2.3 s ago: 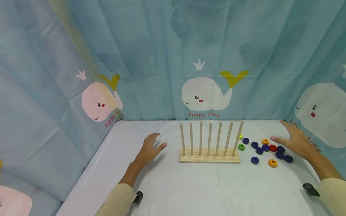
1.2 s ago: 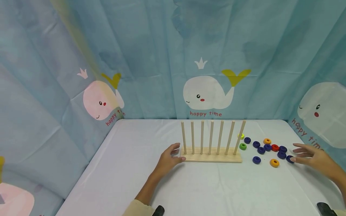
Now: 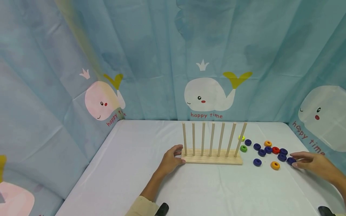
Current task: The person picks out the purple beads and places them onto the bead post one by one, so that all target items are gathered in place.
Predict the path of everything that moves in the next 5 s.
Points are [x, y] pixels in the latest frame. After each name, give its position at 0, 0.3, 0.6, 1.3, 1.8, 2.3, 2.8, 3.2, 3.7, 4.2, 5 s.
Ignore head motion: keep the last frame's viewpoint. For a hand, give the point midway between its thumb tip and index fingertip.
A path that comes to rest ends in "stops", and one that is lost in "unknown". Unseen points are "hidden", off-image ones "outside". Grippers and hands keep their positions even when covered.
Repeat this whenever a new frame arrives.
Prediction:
purple bead: [291, 161] [293, 158] [290, 155] [281, 147] [274, 141] [270, 135] [263, 130] [258, 126] [249, 124] [237, 123] [216, 122]
right hand: [292, 162] [293, 159] [290, 156] [279, 149] [273, 143] [270, 137] [263, 132] [258, 130] [250, 126] [237, 125] [215, 123]

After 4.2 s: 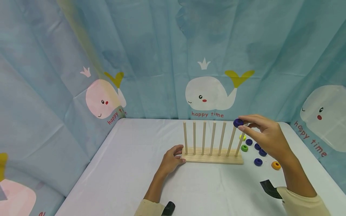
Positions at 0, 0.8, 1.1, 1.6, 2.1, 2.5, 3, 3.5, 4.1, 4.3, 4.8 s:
purple bead: [238, 123] [217, 121] [211, 121] [204, 120] [197, 119] [191, 119] [186, 121] [187, 151] stops
right hand: [238, 124] [216, 123] [210, 123] [203, 122] [195, 120] [189, 121] [184, 122] [182, 123] [189, 121] [192, 120] [207, 120]

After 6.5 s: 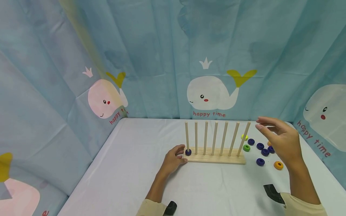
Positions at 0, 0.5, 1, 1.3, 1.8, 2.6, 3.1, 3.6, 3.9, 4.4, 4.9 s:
purple bead: [287, 152] [287, 152] [287, 152] [287, 152] [287, 152] [287, 152] [288, 151] [288, 150] [289, 148] [288, 142] [285, 135]
right hand: [258, 124] [272, 123] [285, 126] [291, 130] [291, 137] [291, 148] [291, 151] [290, 150] [291, 147] [291, 140] [286, 134]

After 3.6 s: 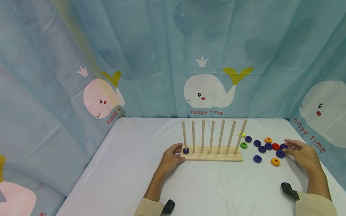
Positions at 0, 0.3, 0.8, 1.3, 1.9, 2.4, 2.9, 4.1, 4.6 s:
purple bead: [284, 147] [285, 144] [284, 138] [281, 132] [275, 126] [269, 122] [264, 119] [235, 113] [216, 112]
right hand: [287, 146] [288, 143] [287, 136] [283, 131] [276, 125] [269, 122] [264, 120] [234, 114] [214, 115]

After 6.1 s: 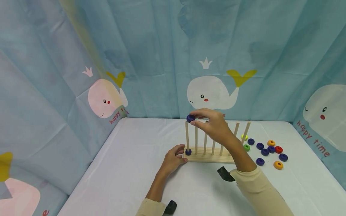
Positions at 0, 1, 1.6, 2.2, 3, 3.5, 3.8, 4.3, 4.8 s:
purple bead: [191, 118] [187, 121] [188, 149] stops
right hand: [188, 119] [183, 121] [190, 119] [205, 119] [231, 122] [245, 123] [253, 122] [263, 122] [273, 126]

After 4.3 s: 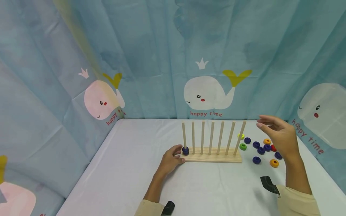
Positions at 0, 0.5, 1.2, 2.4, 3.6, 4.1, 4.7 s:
purple bead: [278, 155] [278, 155] [278, 155] [279, 155] [284, 145] [278, 133] [265, 125]
right hand: [259, 121] [268, 125] [274, 134] [281, 150] [286, 141] [281, 130] [266, 125]

